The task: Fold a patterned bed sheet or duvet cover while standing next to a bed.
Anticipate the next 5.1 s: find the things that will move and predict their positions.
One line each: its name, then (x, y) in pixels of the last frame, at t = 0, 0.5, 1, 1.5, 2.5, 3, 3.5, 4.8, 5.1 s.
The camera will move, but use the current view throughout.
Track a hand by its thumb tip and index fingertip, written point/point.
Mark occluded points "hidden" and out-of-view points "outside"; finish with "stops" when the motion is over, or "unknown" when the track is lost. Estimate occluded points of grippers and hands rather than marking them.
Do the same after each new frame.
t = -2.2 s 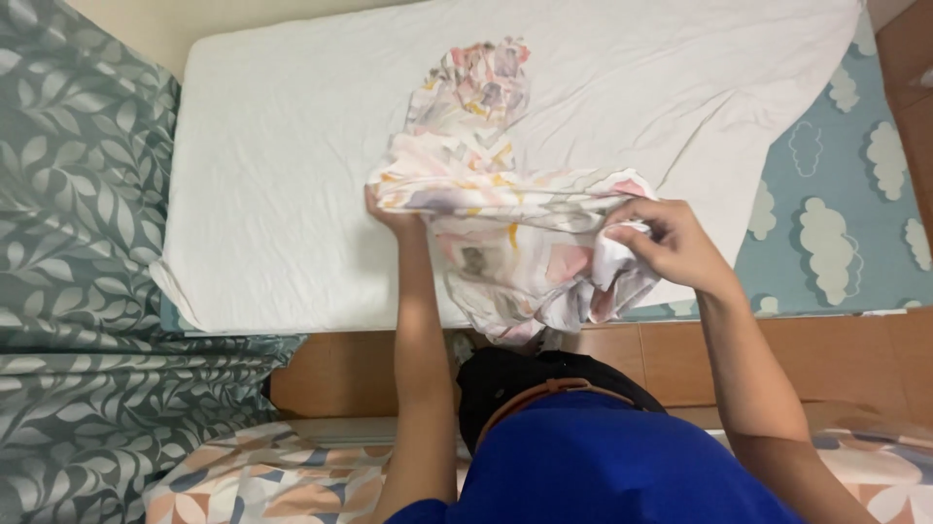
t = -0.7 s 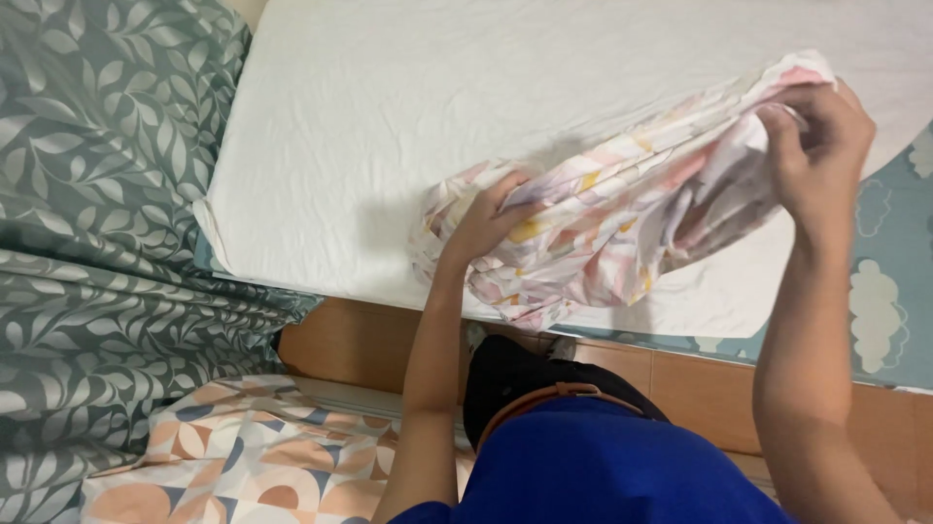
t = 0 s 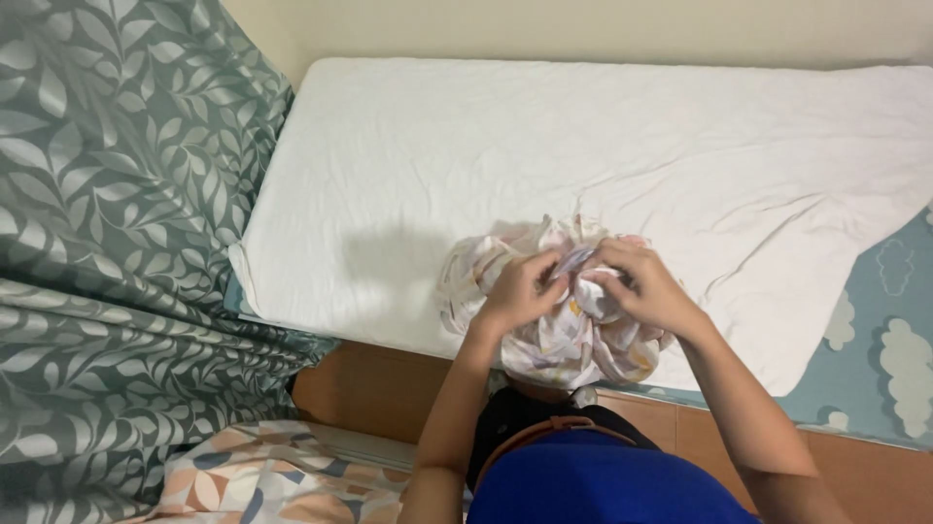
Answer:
pink and white patterned fitted sheet: (561, 309) (588, 294) (565, 313) (569, 315) (572, 310) (569, 306) (547, 268) (577, 296) (575, 296)
left hand: (567, 275)/(566, 263) (536, 246)/(539, 235) (604, 263)/(598, 206) (587, 262)/(601, 231) (565, 284)/(573, 263) (522, 263)/(514, 253) (471, 168)/(452, 149) (526, 261)/(513, 231) (473, 250)/(474, 237)
right hand: (594, 278)/(586, 269) (685, 235)/(688, 233) (611, 258)/(601, 251) (634, 255)/(629, 252) (608, 300)/(594, 297) (594, 280)/(590, 276) (641, 258)/(637, 256) (660, 293)/(659, 291) (697, 278)/(695, 275)

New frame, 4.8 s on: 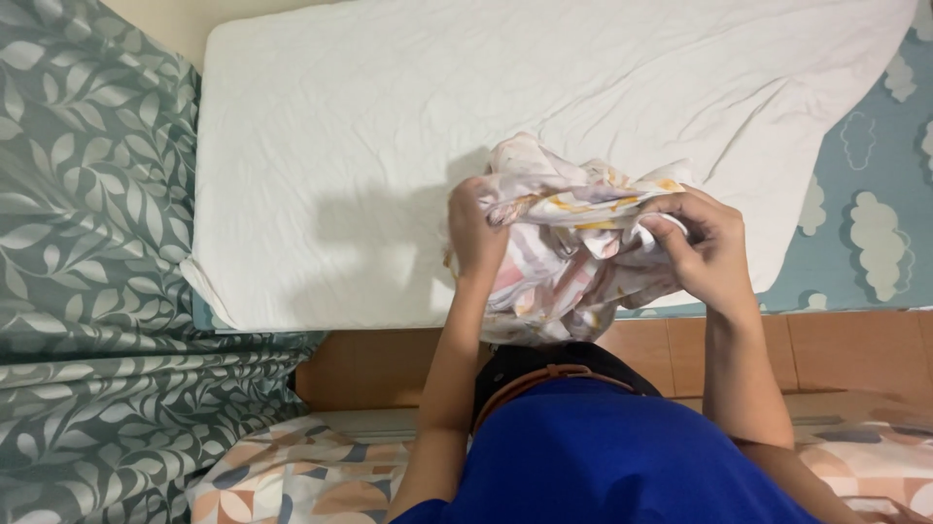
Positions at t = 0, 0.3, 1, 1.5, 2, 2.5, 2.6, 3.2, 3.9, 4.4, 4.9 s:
pink and white patterned fitted sheet: (561, 240) (559, 240) (570, 250) (563, 258) (562, 258) (579, 239) (580, 239) (587, 237) (587, 241) (561, 262) (583, 279)
left hand: (502, 211)/(482, 183) (445, 210)/(443, 196) (499, 207)/(517, 206) (528, 207)/(543, 202) (492, 163)/(512, 165) (569, 246)/(516, 182) (544, 229)/(521, 193) (474, 178)/(471, 158) (498, 194)/(514, 185) (520, 190)/(534, 197) (552, 254)/(553, 266)
right hand: (648, 222)/(645, 220) (684, 198)/(681, 195) (660, 211)/(652, 210) (597, 254)/(588, 250) (611, 255)/(599, 251) (689, 190)/(683, 190) (689, 182)/(685, 185) (748, 162)/(747, 167) (718, 171)/(716, 177) (608, 236)/(603, 238) (675, 233)/(656, 231)

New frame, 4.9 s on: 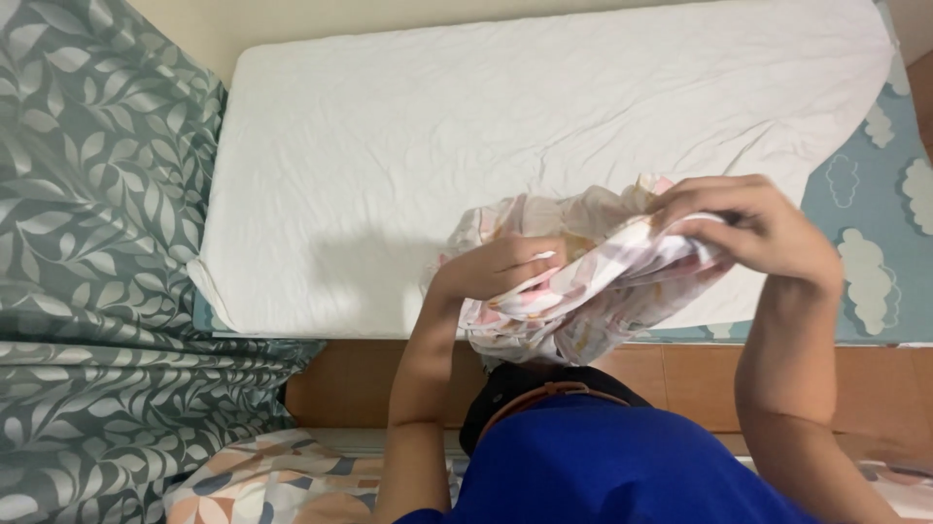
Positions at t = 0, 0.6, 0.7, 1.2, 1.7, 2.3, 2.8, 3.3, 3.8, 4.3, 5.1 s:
pink and white patterned fitted sheet: (583, 279) (587, 270) (597, 263) (571, 282) (573, 283) (568, 280) (554, 263) (542, 213) (541, 215) (542, 227) (533, 232)
left hand: (553, 255)/(554, 268) (484, 260)/(490, 236) (479, 284)/(493, 268) (590, 223)/(603, 209) (586, 219)/(597, 203) (571, 213)/(567, 199) (555, 182)/(555, 175) (472, 156)/(467, 152) (499, 173)/(491, 170) (514, 183)/(511, 178) (513, 178)/(513, 169)
right hand: (672, 237)/(654, 235) (826, 179)/(814, 178) (883, 193)/(872, 192) (647, 172)/(637, 169) (625, 205)/(617, 197) (581, 213)/(586, 195) (592, 204)/(607, 180) (584, 158)/(577, 129) (556, 159)/(552, 132) (547, 201)/(548, 191) (522, 235)/(515, 211)

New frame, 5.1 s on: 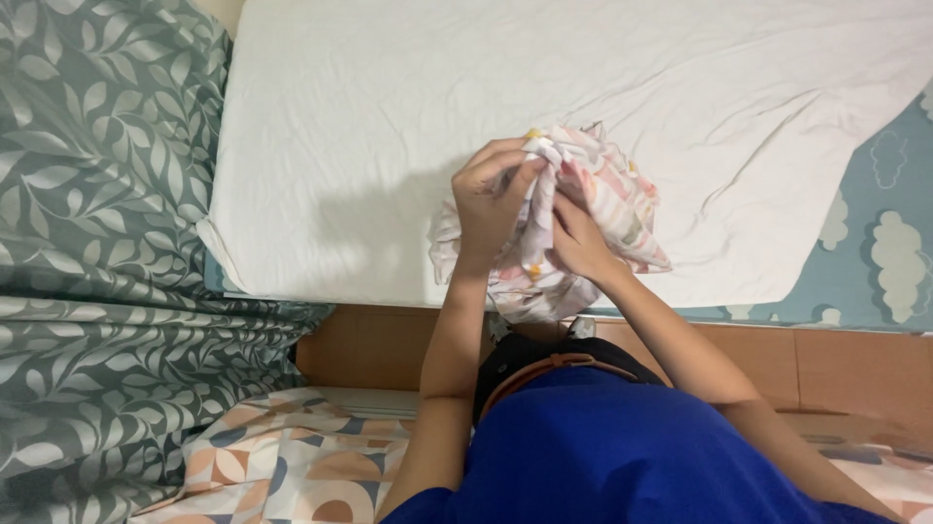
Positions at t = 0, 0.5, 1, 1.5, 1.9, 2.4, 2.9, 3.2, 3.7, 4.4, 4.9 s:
pink and white patterned fitted sheet: (554, 221) (550, 214) (595, 224) (591, 251) (584, 243) (565, 214) (584, 224) (573, 214) (571, 217) (579, 239) (572, 232)
left hand: (537, 164)/(537, 154) (536, 148)/(537, 143) (529, 118)/(535, 118) (553, 114)/(559, 110) (509, 148)/(516, 144) (373, 201)/(390, 193) (447, 197)/(455, 187) (469, 227)/(466, 219) (439, 245)/(444, 231) (514, 160)/(517, 159) (430, 133)/(433, 134)
right hand: (541, 222)/(535, 196) (531, 242)/(524, 211) (746, 177)/(753, 177) (649, 289)/(635, 247) (614, 324)/(613, 301) (676, 200)/(734, 174) (644, 234)/(670, 201) (563, 216)/(554, 195) (567, 216)/(559, 193) (579, 195)/(580, 170) (635, 199)/(621, 191)

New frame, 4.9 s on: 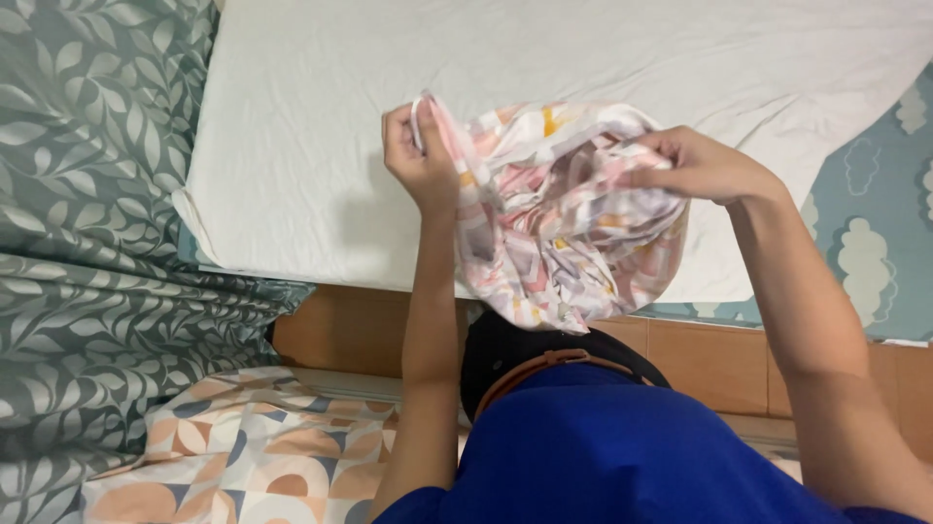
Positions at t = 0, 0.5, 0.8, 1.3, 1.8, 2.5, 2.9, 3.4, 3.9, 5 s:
pink and white patterned fitted sheet: (561, 215) (538, 227) (551, 242) (564, 237) (592, 253) (627, 231) (647, 223) (696, 206) (646, 204) (532, 192)
left hand: (420, 105)/(423, 106) (500, 107)/(499, 99) (554, 140)/(559, 125) (586, 168)/(580, 156) (629, 217)/(628, 194) (608, 228)/(594, 223) (614, 225)/(620, 219) (688, 338)/(704, 298) (587, 233)/(579, 192) (383, 77)/(408, 77)
right hand: (626, 185)/(612, 177) (543, 197)/(548, 184) (554, 162)/(574, 123) (603, 161)/(598, 149) (664, 165)/(664, 169) (857, 132)/(856, 141) (843, 86)/(836, 89) (910, 28)/(906, 43) (889, 45)/(886, 52) (632, 168)/(624, 169)

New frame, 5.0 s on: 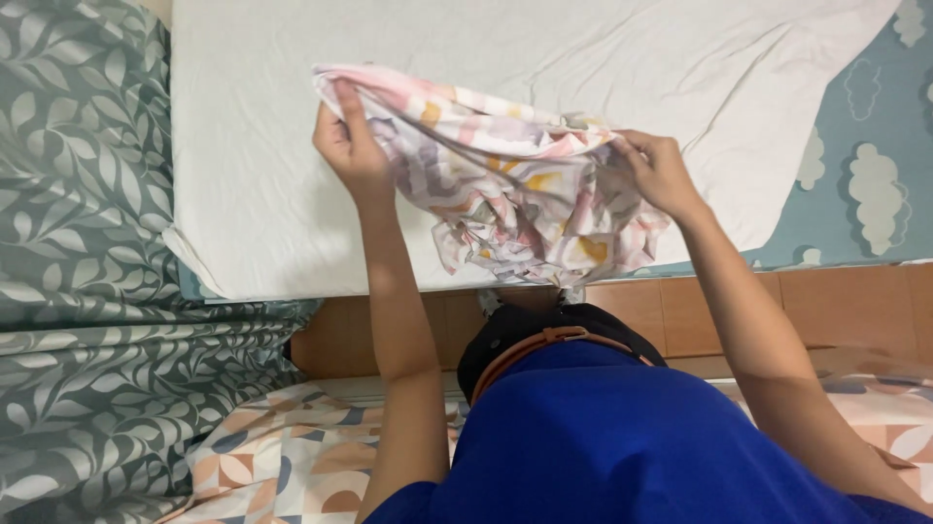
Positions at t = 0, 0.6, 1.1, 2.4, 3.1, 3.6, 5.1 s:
pink and white patterned fitted sheet: (518, 182) (512, 174) (518, 165) (523, 185) (582, 193) (577, 194) (552, 176)
left hand: (345, 89)/(371, 84) (296, 115)/(322, 95) (331, 108)/(349, 99) (394, 118)/(397, 95) (567, 187)/(548, 149) (569, 169)/(571, 156) (477, 118)/(470, 115)
right hand: (618, 142)/(610, 144) (623, 101)/(614, 96) (650, 59)/(647, 59) (548, 204)/(566, 191) (658, 132)/(656, 131) (600, 178)/(609, 144) (669, 137)/(645, 141)

